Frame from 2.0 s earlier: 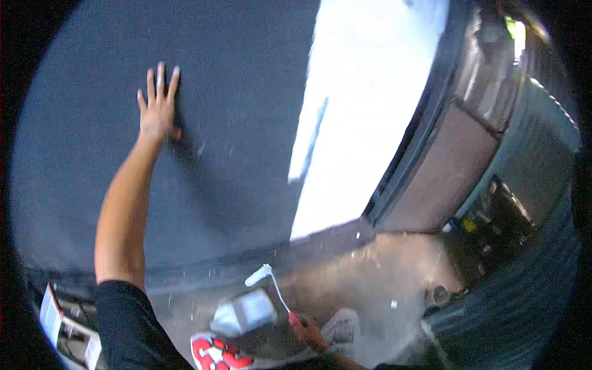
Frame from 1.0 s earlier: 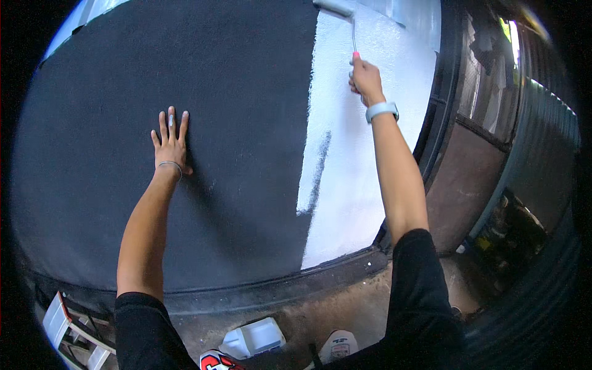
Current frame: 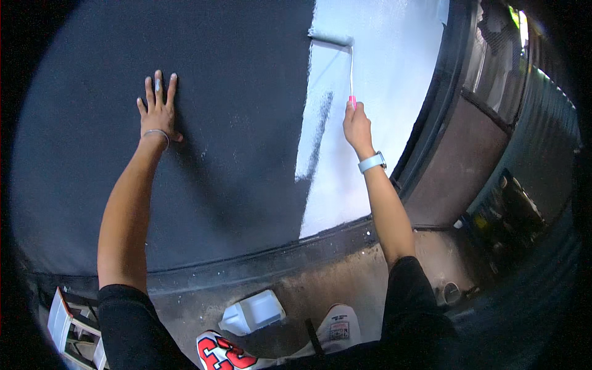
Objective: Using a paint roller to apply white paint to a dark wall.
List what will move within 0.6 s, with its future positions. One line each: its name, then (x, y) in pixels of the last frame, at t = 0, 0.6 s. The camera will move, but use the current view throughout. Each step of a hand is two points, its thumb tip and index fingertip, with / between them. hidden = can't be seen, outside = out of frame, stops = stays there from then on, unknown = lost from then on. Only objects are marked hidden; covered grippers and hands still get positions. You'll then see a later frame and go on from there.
small paint roller with pink handle: (352, 72) (331, 171)
right hand: (348, 104)/(353, 110) (330, 199)/(334, 201)

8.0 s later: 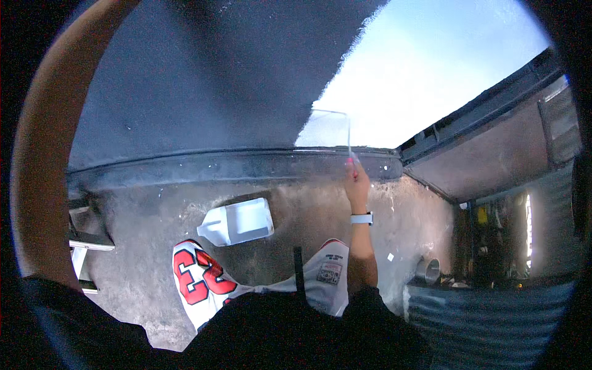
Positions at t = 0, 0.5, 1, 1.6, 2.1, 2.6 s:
small paint roller with pink handle: (350, 137) (371, 120) (440, 42) hidden hidden (402, 91)
right hand: (351, 162)/(353, 155) (365, 153)/(371, 146) (434, 80)/(438, 71) unknown

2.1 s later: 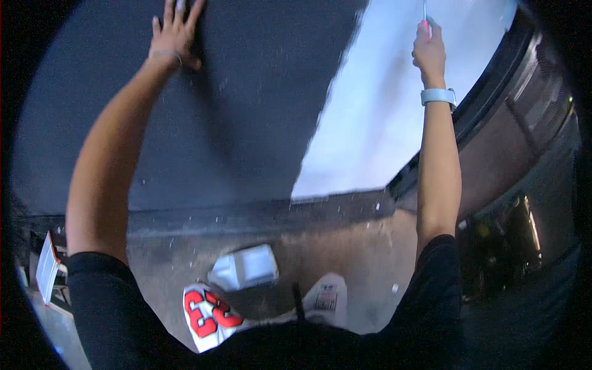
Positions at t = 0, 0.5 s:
small paint roller with pink handle: (425, 17) (369, 138)
left hand: (193, 63)/outside (204, 71)/outside
right hand: (419, 27)/(425, 22) (367, 166)/(374, 156)

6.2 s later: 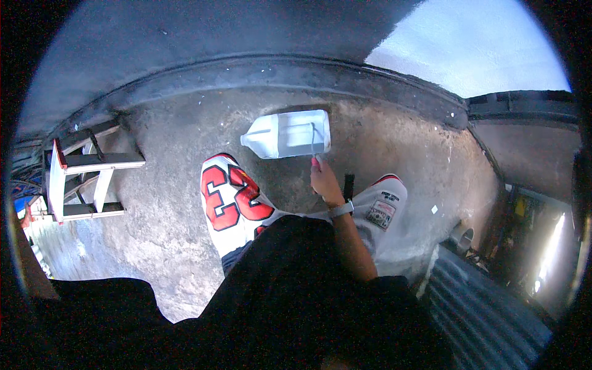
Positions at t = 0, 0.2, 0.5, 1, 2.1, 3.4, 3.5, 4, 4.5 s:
small paint roller with pink handle: (313, 142) (312, 140) (315, 142) (319, 149) (314, 135) (322, 145) (365, 136) hidden hidden
right hand: (311, 165)/(313, 159) (310, 160)/(313, 153) (315, 166)/(316, 158) (309, 175)/(315, 160) (321, 167)/(320, 152) (315, 179)/(319, 174) (354, 180)/(350, 179) unknown

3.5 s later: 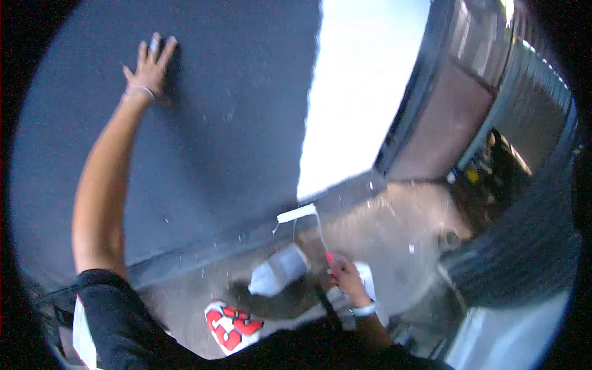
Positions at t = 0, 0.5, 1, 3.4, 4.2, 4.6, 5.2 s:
small paint roller with pink handle: (321, 235) outside outside (308, 211) (325, 109) (336, 16) outside
left hand: (161, 101)/(177, 43) (178, 108)/(169, 46) (172, 102)/(170, 46) (165, 98)/(163, 36) (161, 92)/(167, 43) (167, 101)/(168, 46) (167, 108)/(165, 52)
right hand: (332, 261)/(330, 264) outside/(351, 2) outside (314, 223)/(317, 224) (333, 137)/(334, 131) (342, 43)/(343, 40) outside

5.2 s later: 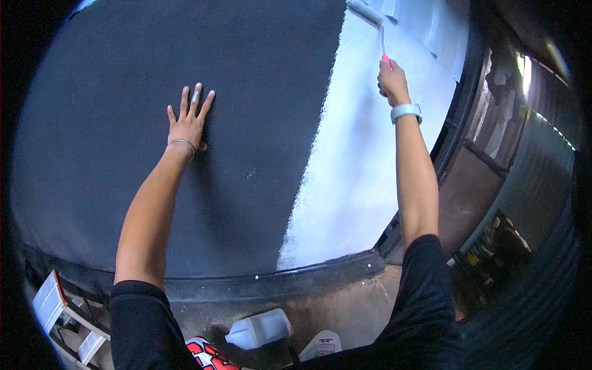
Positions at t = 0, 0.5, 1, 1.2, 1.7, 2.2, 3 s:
small paint roller with pink handle: (383, 42) (346, 168) (342, 179) (328, 218) (328, 215) (328, 219) (321, 248)
right hand: (382, 62)/(381, 66) (343, 199)/(349, 192) (339, 207)/(346, 200) (325, 245)/(332, 236) (325, 244)/(331, 235) (325, 243)/(330, 240) (319, 268)/(323, 270)

